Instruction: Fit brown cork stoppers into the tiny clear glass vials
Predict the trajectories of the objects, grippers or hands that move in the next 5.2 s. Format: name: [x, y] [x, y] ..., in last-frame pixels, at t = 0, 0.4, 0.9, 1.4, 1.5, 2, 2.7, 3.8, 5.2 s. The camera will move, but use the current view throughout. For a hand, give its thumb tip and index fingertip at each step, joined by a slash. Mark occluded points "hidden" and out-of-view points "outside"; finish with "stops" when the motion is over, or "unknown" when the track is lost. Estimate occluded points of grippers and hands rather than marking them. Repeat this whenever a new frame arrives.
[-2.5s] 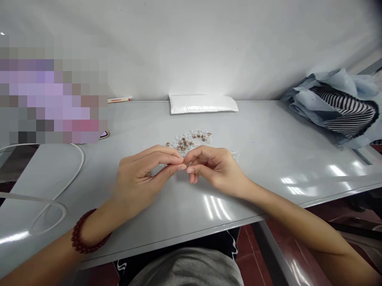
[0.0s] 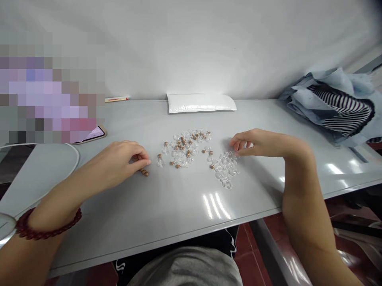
tiny clear glass vial: [232, 150] [231, 149] [212, 145] [187, 169] [188, 170] [189, 162] [209, 141] hidden hidden
tiny clear glass vial: hidden hidden hidden hidden hidden hidden hidden [218, 147] [182, 170]
small brown cork stopper: hidden [153, 153] [172, 159] [184, 165] [185, 167] [186, 160] hidden hidden hidden
small brown cork stopper: hidden hidden hidden hidden hidden hidden hidden [158, 166] [179, 165]
left hand: [149, 159]/[146, 167] [154, 153]/[150, 159] [172, 158]/[170, 163] [182, 165]/[185, 168] [182, 167]/[186, 171] [180, 164]/[187, 164] [145, 143]/[151, 142] [157, 168]/[158, 173] [180, 166]/[178, 166]
right hand: [235, 154]/[232, 152] [237, 154]/[236, 152] [215, 148]/[214, 152] [188, 176]/[189, 181] [187, 176]/[190, 183] [186, 167]/[187, 176] [214, 140]/[211, 143] [218, 149]/[217, 149] [184, 175]/[181, 174]

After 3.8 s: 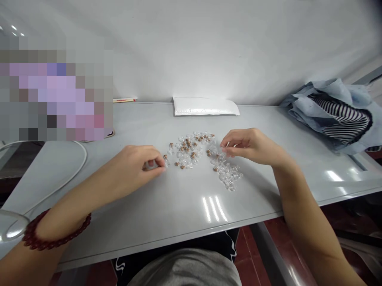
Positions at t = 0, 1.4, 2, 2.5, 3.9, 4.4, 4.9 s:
tiny clear glass vial: [222, 149] [188, 170] [188, 171] [192, 172] [215, 139] hidden hidden
small brown cork stopper: [164, 166] [185, 166] [184, 163] [189, 172] hidden hidden hidden
left hand: [163, 168]/[163, 173] [187, 167]/[184, 166] [187, 159]/[187, 164] [194, 173]/[187, 175] [186, 165]/[186, 167] [190, 171]/[178, 180] [193, 182]/[183, 186]
right hand: [222, 152]/[221, 152] [190, 175]/[187, 174] [189, 177]/[187, 176] [190, 177]/[188, 179] [219, 138]/[215, 139] [226, 158]/[220, 158] [219, 163]/[214, 159]

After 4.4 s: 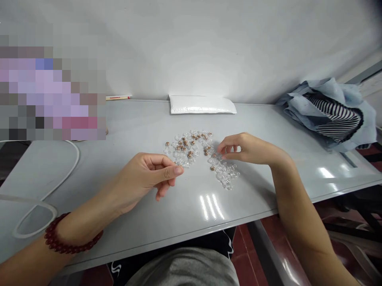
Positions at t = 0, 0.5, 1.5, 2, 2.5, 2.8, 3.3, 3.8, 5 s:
tiny clear glass vial: hidden [214, 158] [187, 171] [188, 167] [187, 172] [192, 183] [191, 182] [190, 166] hidden
small brown cork stopper: hidden hidden [186, 177] [184, 169] [184, 175] [190, 187] [189, 186] hidden hidden
left hand: [187, 171]/[175, 180] [190, 182]/[180, 186] [190, 183]/[189, 186] [185, 172]/[190, 173] [186, 179]/[183, 190] [194, 191]/[180, 208] [195, 190]/[178, 208] [186, 171]/[174, 181] unknown
right hand: [223, 156]/[217, 156] [217, 162]/[212, 158] [190, 173]/[187, 170] [189, 168]/[187, 168] [188, 171]/[185, 173] [189, 181]/[189, 183] [187, 183]/[188, 184] [191, 167]/[191, 168] [225, 169]/[220, 165]

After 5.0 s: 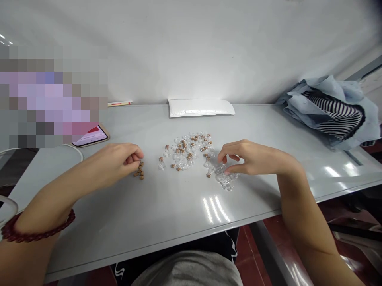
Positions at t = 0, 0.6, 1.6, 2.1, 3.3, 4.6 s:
tiny clear glass vial: hidden [206, 163] [188, 166] [189, 173] [189, 152] hidden
small brown cork stopper: hidden [143, 151] [185, 170] [185, 176] [187, 152] hidden
right hand: [224, 170]/[220, 166] [209, 166]/[209, 167] [190, 164]/[190, 160] [190, 174]/[187, 170] [191, 154]/[188, 151] [228, 163]/[226, 156]

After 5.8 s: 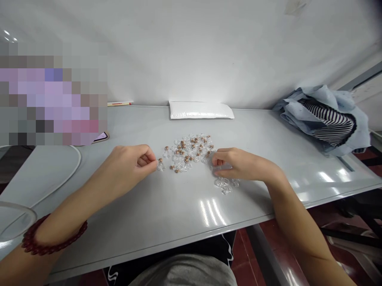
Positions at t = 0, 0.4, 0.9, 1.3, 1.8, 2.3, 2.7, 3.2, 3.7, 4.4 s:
tiny clear glass vial: [213, 168] [193, 170] [188, 179] hidden hidden hidden hidden hidden hidden hidden
tiny clear glass vial: hidden hidden hidden hidden hidden hidden [223, 162] [208, 162] [191, 167] [188, 172]
small brown cork stopper: [156, 162] [183, 170] [186, 180] [184, 181] hidden hidden hidden hidden hidden hidden
small brown cork stopper: hidden hidden hidden hidden hidden hidden [143, 173] [149, 166] [180, 164] [186, 168]
left hand: [157, 162]/[152, 169] [183, 171]/[179, 174] [189, 181]/[184, 186] [190, 178]/[179, 187] [173, 160]/[163, 175] [148, 158]/[146, 161] [142, 173]/[141, 176] [145, 167]/[146, 175] [178, 166]/[184, 167] [181, 170]/[189, 171]
right hand: [218, 172]/[219, 171] [200, 173]/[195, 174] [198, 179]/[186, 187] [202, 181]/[187, 188] [224, 166]/[226, 172] [231, 163]/[234, 163] [227, 167]/[220, 164] [214, 165]/[205, 163] [198, 172]/[190, 168] [190, 175]/[185, 176]

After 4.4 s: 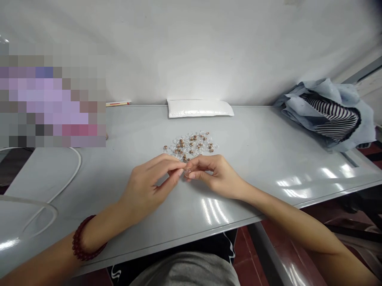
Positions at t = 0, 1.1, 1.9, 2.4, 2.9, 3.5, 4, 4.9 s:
tiny clear glass vial: [187, 171] [193, 151] hidden hidden hidden hidden hidden hidden
tiny clear glass vial: hidden hidden hidden [199, 159] [192, 169] [187, 191] [192, 146] hidden
small brown cork stopper: [184, 168] [192, 151] hidden hidden hidden hidden hidden hidden
small brown cork stopper: hidden hidden [158, 166] [178, 164] [188, 173] [184, 194] [190, 143] hidden
left hand: [179, 169]/[187, 170] [158, 155]/[166, 150] [157, 167]/[158, 172] [175, 164]/[177, 164] [180, 175]/[189, 179] [187, 198]/[181, 200] [146, 176]/[151, 168] [165, 168]/[162, 171]
right hand: [189, 175]/[184, 175] [197, 153]/[192, 153] [235, 183]/[227, 175] [202, 159]/[199, 156] [192, 166]/[186, 168] [182, 200]/[178, 204] [194, 146]/[190, 145] [213, 174]/[210, 175]

